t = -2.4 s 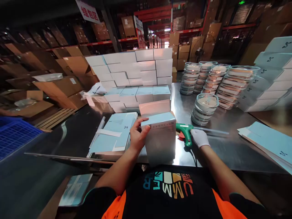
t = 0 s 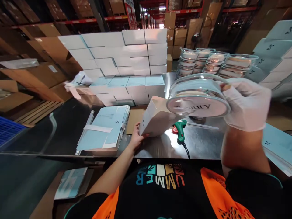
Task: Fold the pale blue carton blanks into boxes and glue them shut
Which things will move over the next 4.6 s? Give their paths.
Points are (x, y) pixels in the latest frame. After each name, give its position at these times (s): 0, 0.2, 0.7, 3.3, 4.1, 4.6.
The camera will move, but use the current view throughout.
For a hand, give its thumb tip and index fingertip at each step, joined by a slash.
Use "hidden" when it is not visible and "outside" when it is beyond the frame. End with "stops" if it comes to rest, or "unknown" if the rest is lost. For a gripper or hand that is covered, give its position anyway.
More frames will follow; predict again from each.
pale blue carton: (157, 117) (156, 124) (160, 126) (155, 130) (152, 131) (158, 130)
lidded glass food container: (198, 97) (190, 107) (159, 122) hidden hidden hidden
left hand: (149, 134)/(141, 123) (151, 137)/(144, 124) (155, 140)/(149, 124) (146, 126)/(146, 120) (148, 138)/(147, 127) (139, 138)/(138, 124)
right hand: (219, 84)/(217, 87) (197, 94)/(195, 96) (173, 135)/(172, 117) unknown

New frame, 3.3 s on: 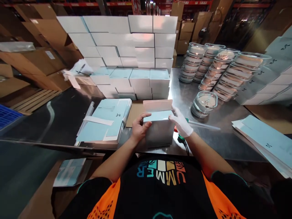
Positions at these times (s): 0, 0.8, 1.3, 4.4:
pale blue carton: (158, 126) (156, 128) (162, 126) (101, 68)
pale blue carton: (106, 120) (106, 120) (106, 120) (158, 103)
left hand: (150, 121)/(149, 115) (152, 134)/(151, 122) (141, 133)/(140, 119) (154, 118)/(141, 96)

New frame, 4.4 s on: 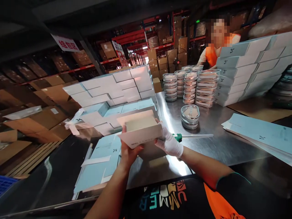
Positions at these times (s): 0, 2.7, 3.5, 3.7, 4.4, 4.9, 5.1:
pale blue carton: (141, 130) (140, 150) (146, 150) (146, 149) (152, 126) (176, 119) (166, 123)
green hot glue gun: (178, 137) hidden hidden (173, 151) stops
lidded glass food container: (190, 113) (190, 113) (190, 113) (190, 113) (192, 106) (194, 104) (196, 102)
left hand: (142, 143)/(128, 127) (134, 142)/(132, 135) (138, 151)/(139, 146) (152, 159)/(151, 140) (145, 147)/(139, 136) (166, 139)/(168, 128) (158, 143)/(153, 131)

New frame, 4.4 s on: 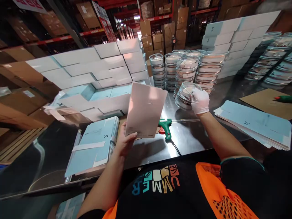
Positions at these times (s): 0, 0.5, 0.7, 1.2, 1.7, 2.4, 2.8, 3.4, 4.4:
pale blue carton: (145, 111) (169, 104) (159, 109) (147, 131) (130, 140) (119, 141) (113, 146) (120, 141) (99, 141)
green hot glue gun: (165, 127) (165, 127) (165, 127) (165, 127) (165, 127) (161, 124) (151, 129) (158, 125) (166, 121)
lidded glass food container: (188, 91) (192, 88) (195, 85) hidden hidden hidden hidden hidden hidden
left hand: (138, 133)/(132, 122) (160, 125)/(162, 113) (151, 129)/(147, 116) (149, 151)/(143, 138) (132, 146)/(129, 137) (123, 137)/(121, 131) (132, 136)/(127, 130) (133, 136)/(127, 130) (133, 140)/(133, 133)
right hand: (190, 96)/(188, 96) (184, 99)/(186, 103) (208, 84)/(210, 92) (159, 119)/(156, 103) (146, 127)/(148, 122) (164, 129)/(165, 123) (155, 134)/(157, 135) unknown

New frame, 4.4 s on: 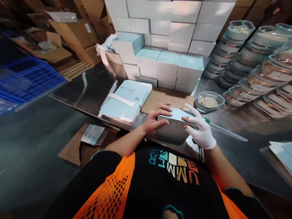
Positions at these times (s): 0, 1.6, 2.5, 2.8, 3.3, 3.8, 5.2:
pale blue carton: (173, 123) (153, 45) stops
pale blue carton: (126, 100) (132, 100) (185, 111) (192, 123) (187, 142) (196, 118) (177, 118)
green hot glue gun: (205, 122) (205, 122) (205, 122) (205, 122) (205, 122) (205, 122) (246, 117)
left hand: (168, 123)/(169, 115) (135, 87)/(126, 82) (178, 114)/(172, 89) (179, 123)/(172, 125) (172, 145)/(179, 140) (178, 125)/(169, 90) (158, 107)/(156, 97)
right hand: (183, 125)/(182, 120) (176, 125)/(177, 117) (204, 121)/(196, 99) (210, 113)/(224, 97) (195, 150)/(194, 155) (230, 137)/(214, 117) (220, 128)/(228, 120)

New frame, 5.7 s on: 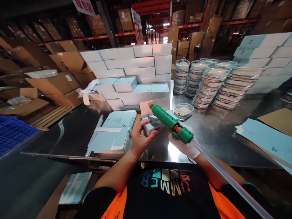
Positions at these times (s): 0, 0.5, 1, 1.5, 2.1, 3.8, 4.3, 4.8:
pale blue carton: (156, 128) (156, 131) (160, 135) (155, 133) (156, 116) hidden (153, 129) (156, 130)
green hot glue gun: (190, 123) (181, 130) (183, 129) (183, 129) (183, 129) hidden (177, 123) (183, 118)
lidded glass food container: (183, 111) (183, 111) (183, 111) (183, 111) (193, 102) hidden hidden hidden
left hand: (157, 130)/(150, 122) (147, 123)/(143, 117) (152, 130)/(144, 123) (154, 133)/(157, 120) (146, 131)/(137, 120) unknown

